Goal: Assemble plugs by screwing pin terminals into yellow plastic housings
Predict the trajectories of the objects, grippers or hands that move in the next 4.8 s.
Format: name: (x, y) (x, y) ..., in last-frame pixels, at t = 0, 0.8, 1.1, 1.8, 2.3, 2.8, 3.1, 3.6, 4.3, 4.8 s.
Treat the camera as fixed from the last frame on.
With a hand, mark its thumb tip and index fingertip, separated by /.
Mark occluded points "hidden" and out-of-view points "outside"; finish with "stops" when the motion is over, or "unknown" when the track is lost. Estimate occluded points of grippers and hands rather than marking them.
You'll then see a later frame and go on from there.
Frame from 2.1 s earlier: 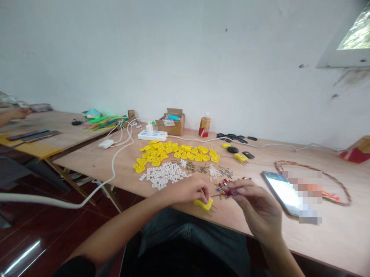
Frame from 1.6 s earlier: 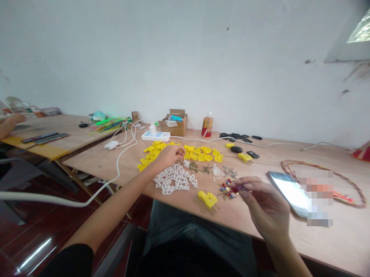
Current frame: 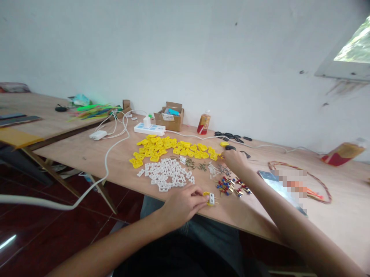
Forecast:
purple and red screwdriver: hidden (232, 193) (235, 193) (244, 193) (237, 192) (230, 191) (228, 198) (223, 194) (226, 198) (227, 194)
left hand: (206, 204)/(209, 203) (214, 211)/(215, 199) (212, 205)/(210, 202) (207, 208)/(207, 201) stops
right hand: (219, 159)/(220, 153) (239, 174)/(234, 195) (244, 177)/(237, 197) (238, 193)/(229, 191) (231, 184)/(224, 194) (232, 192)/(228, 191) (222, 198)/(222, 197) (228, 190)/(220, 189) (222, 202)/(225, 197) (226, 196)/(225, 194)

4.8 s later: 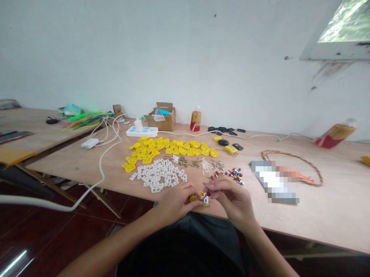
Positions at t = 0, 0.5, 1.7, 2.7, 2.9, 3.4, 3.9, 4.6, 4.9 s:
purple and red screwdriver: (211, 189) (212, 189) (211, 195) (253, 178) (250, 180) (276, 179) (219, 183) (211, 185) (207, 184)
left hand: (201, 204)/(200, 202) (199, 203)/(199, 202) (200, 203)/(200, 203) (200, 198)/(203, 198) (200, 196)/(204, 198) (219, 165)/(220, 166) (204, 199)/(203, 193) (199, 204)/(200, 196) (199, 204)/(201, 194)
right hand: (211, 192)/(208, 190) (215, 189)/(207, 184) (210, 198)/(207, 197) (262, 176)/(265, 170) (260, 176)/(261, 170) (283, 170)/(295, 169) (224, 180)/(231, 177) (214, 187)/(217, 182) (208, 185)/(207, 179)

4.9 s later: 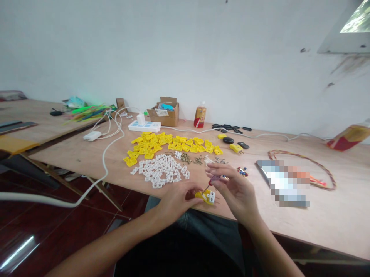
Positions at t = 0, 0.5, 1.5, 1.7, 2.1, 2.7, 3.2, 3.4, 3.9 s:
left hand: (202, 202)/(204, 192) (201, 200)/(206, 191) (201, 199)/(206, 194) (202, 200)/(204, 196) (202, 200)/(205, 195) (204, 197)/(207, 198) (203, 195)/(207, 199) (203, 195)/(207, 199) (205, 197)/(209, 193)

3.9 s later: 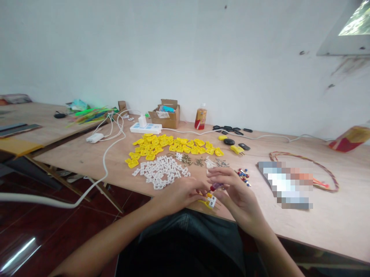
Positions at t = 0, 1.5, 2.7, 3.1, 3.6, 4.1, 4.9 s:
purple and red screwdriver: (214, 187) (265, 169) (269, 169) (270, 172) (228, 208) stops
left hand: (206, 198)/(210, 195) (215, 159)/(217, 157) (216, 159)/(219, 156) (225, 164)/(224, 166) (208, 196)/(213, 204) (186, 167)/(189, 170) (212, 221)/(218, 194)
right hand: (215, 190)/(210, 182) (267, 169)/(283, 164) (273, 168)/(287, 165) (272, 169)/(291, 165) (210, 208)/(211, 194) (211, 206)/(215, 201) (216, 207)/(210, 196)

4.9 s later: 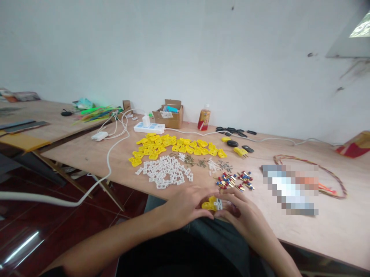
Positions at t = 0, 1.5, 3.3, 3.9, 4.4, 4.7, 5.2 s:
purple and red screwdriver: (232, 209) (233, 210) (226, 213) (229, 201) (232, 207) (228, 210) (226, 209)
yellow plug housing base: (209, 205) (208, 201) hidden (217, 144) stops
white plug insert with metal pins: (218, 205) (217, 201) (219, 207) (213, 201) (213, 201) (210, 205) (209, 202)
left hand: (214, 223)/(221, 195) (209, 208)/(215, 193) (236, 141)/(236, 136) (213, 222)/(216, 194) (210, 205)/(215, 190) (215, 219)/(217, 198) (214, 218)/(211, 193)
right hand: (219, 208)/(213, 197) (219, 203)/(213, 196) (217, 210)/(210, 205) (214, 197)/(208, 195) (216, 204)/(211, 195) (215, 208)/(211, 203) (215, 206)/(204, 195)

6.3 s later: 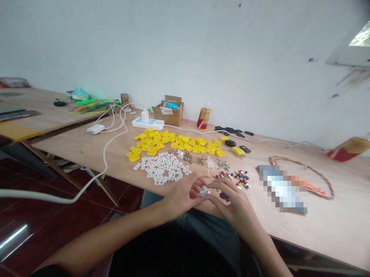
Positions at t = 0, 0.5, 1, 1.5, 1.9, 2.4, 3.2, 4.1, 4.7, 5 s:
purple and red screwdriver: (224, 197) (219, 198) (213, 201) (212, 200) (243, 190) (235, 195) (220, 188) (218, 184) (220, 186) (221, 187)
white plug insert with metal pins: (204, 192) (204, 201) (199, 203) (199, 201) (203, 190) (207, 199) stops
left hand: (211, 200)/(211, 178) (206, 205)/(214, 191) (200, 202)/(208, 200) (203, 200)/(208, 198) (210, 202)/(207, 189) (212, 212)/(213, 199) (210, 209)/(212, 200) (215, 209)/(210, 205) stops
right hand: (209, 194)/(206, 190) (207, 198)/(205, 202) (206, 201)/(204, 203) (206, 200)/(201, 201) (236, 188)/(230, 180) (235, 197)/(232, 175) (222, 186)/(225, 184) (224, 180)/(217, 176) (216, 188)/(219, 184) (216, 194)/(221, 184)

